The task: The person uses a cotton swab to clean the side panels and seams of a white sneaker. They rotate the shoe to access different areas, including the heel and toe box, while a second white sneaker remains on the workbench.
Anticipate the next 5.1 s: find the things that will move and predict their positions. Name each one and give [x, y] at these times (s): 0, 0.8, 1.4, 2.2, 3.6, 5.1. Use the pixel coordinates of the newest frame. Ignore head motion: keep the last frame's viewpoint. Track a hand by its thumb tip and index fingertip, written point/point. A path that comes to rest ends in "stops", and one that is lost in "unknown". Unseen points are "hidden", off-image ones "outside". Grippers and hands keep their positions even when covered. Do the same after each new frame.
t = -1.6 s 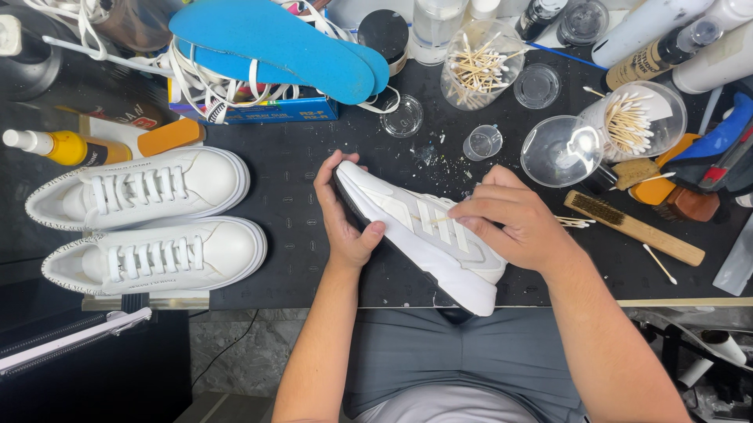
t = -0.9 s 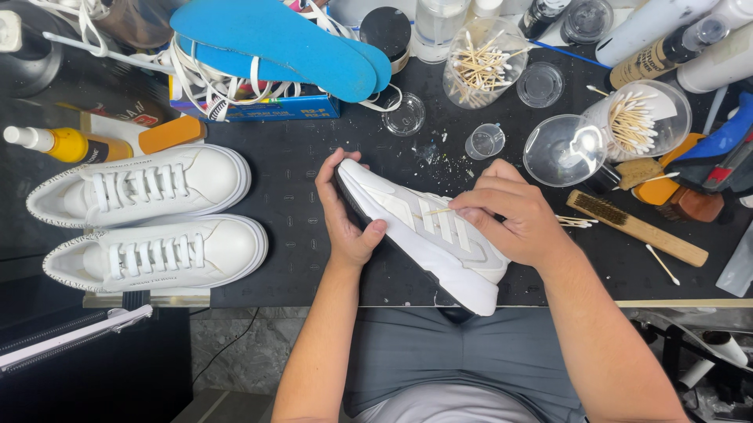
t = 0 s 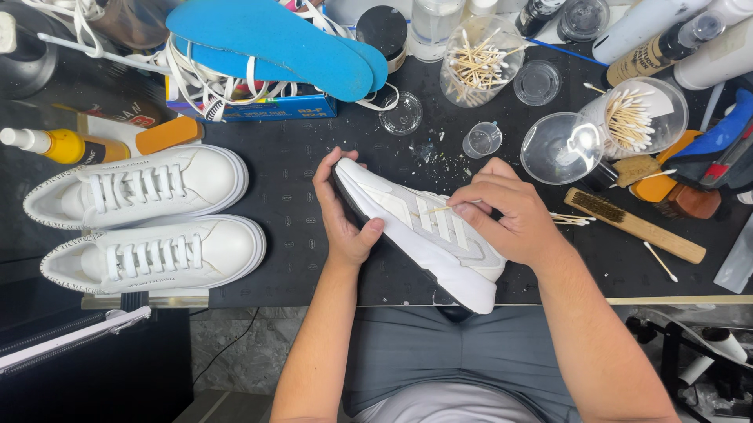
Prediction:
wooden cotton swab: [445, 208] [443, 202] [440, 224] [439, 216] [506, 243] [459, 230]
left hand: [382, 220]/[334, 151] [384, 221]/[337, 151] [382, 224]/[337, 151] [380, 222]/[335, 152] [367, 223]/[342, 146] [380, 221]/[341, 149]
right hand: [459, 215]/[454, 207] [459, 206]/[456, 198] [463, 220]/[454, 212] [460, 221]/[451, 211] [520, 240]/[508, 243] [473, 232]/[470, 221]

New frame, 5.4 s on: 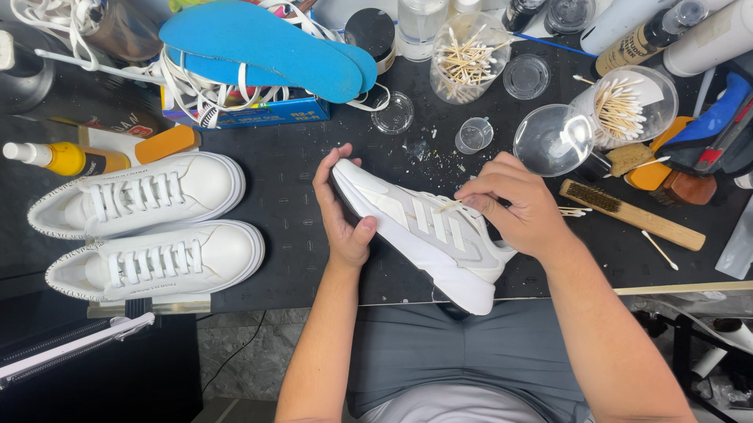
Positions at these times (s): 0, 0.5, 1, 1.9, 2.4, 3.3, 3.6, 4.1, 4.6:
white and grey striped running sneaker: [420, 235] [421, 235] [421, 248] [395, 234] [394, 231] [398, 230] [396, 230] [353, 251] [382, 255]
wooden cotton swab: [449, 206] [476, 219] [529, 243] [470, 290] [434, 283] [437, 290] [440, 293] [541, 222] [536, 208]
left hand: [372, 219]/[335, 152] [372, 219]/[335, 152] [365, 227]/[337, 150] [434, 307]/[387, 278] [429, 317]/[392, 274] [428, 318]/[394, 271] [428, 315]/[391, 270] [292, 320]/[307, 248] [285, 291]/[304, 251]
right hand: [462, 205]/[461, 197] [486, 218]/[485, 209] [540, 243]/[532, 242] [483, 291]/[483, 285] [453, 281]/[448, 271] [454, 291]/[453, 281] [455, 294]/[457, 283] [547, 239]/[544, 232] [552, 219]/[539, 207]

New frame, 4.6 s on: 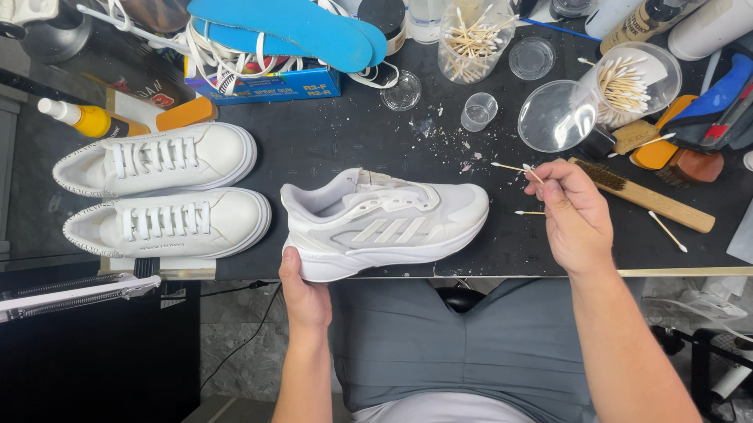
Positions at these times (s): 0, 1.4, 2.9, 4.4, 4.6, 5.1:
white and grey striped running sneaker: [382, 223] [408, 229] [395, 217] stops
wooden cotton swab: [535, 175] [492, 107] [451, 213] [431, 233] [441, 215] [440, 214]
left hand: [284, 248]/[306, 217] [350, 248]/[311, 190] [320, 213]/[314, 195] stops
right hand: [550, 185]/[538, 175] [490, 112]/[494, 108] [462, 224]/[463, 215] [452, 249]/[443, 233] [461, 235]/[454, 218] [460, 235]/[453, 216]

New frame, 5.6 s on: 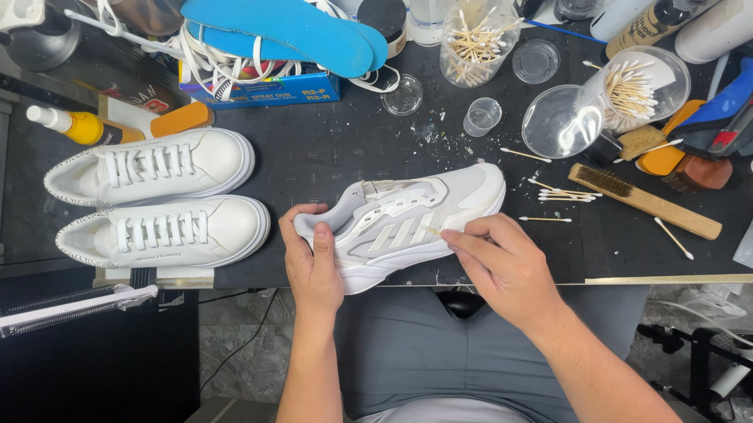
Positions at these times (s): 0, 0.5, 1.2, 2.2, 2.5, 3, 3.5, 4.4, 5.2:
wooden cotton swab: [435, 230] [430, 241] [447, 219] [429, 241] [427, 242] [434, 231] [429, 242] [431, 248] [493, 182]
right hand: [456, 248]/[447, 230] [455, 255]/[444, 238] [464, 236]/[458, 221] [456, 260]/[442, 241] [447, 259]/[439, 242] [451, 251]/[444, 236] [454, 259]/[441, 243] [454, 264]/[442, 247] [504, 196]/[503, 182]

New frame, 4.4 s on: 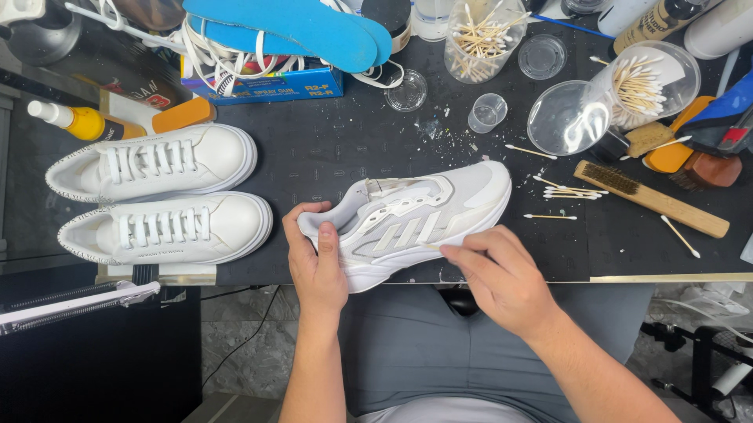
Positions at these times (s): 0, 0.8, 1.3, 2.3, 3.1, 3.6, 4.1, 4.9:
wooden cotton swab: [435, 246] [499, 179] hidden hidden hidden hidden hidden hidden
wooden cotton swab: [549, 216] [549, 216] [549, 216] [506, 112] [503, 165] [435, 225] stops
right hand: [458, 262]/[447, 245] [509, 193]/[508, 179] [559, 156]/[562, 145] [516, 115]/[515, 109] [525, 174]/[517, 164] [456, 238]/[452, 226] [456, 237]/[447, 222] [453, 245]/[442, 228]

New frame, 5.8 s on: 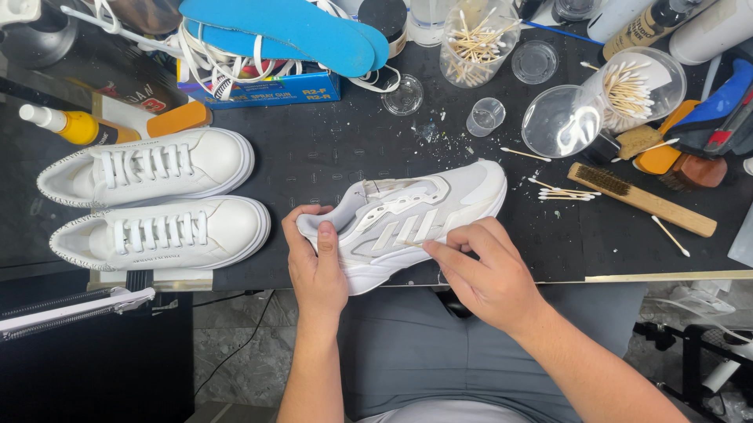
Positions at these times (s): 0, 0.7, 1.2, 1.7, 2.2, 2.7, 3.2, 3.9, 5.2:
wooden cotton swab: [415, 243] [417, 248] [427, 231] [422, 247] [437, 221] [429, 225] [445, 229] [492, 116] [400, 234]
right hand: [443, 260]/[428, 243] [442, 260]/[431, 243] [446, 249]/[436, 233] [444, 259]/[433, 243] [455, 233]/[451, 222] [449, 240]/[441, 228] [460, 236]/[459, 228] [500, 120]/[502, 117] [419, 239]/[415, 230]

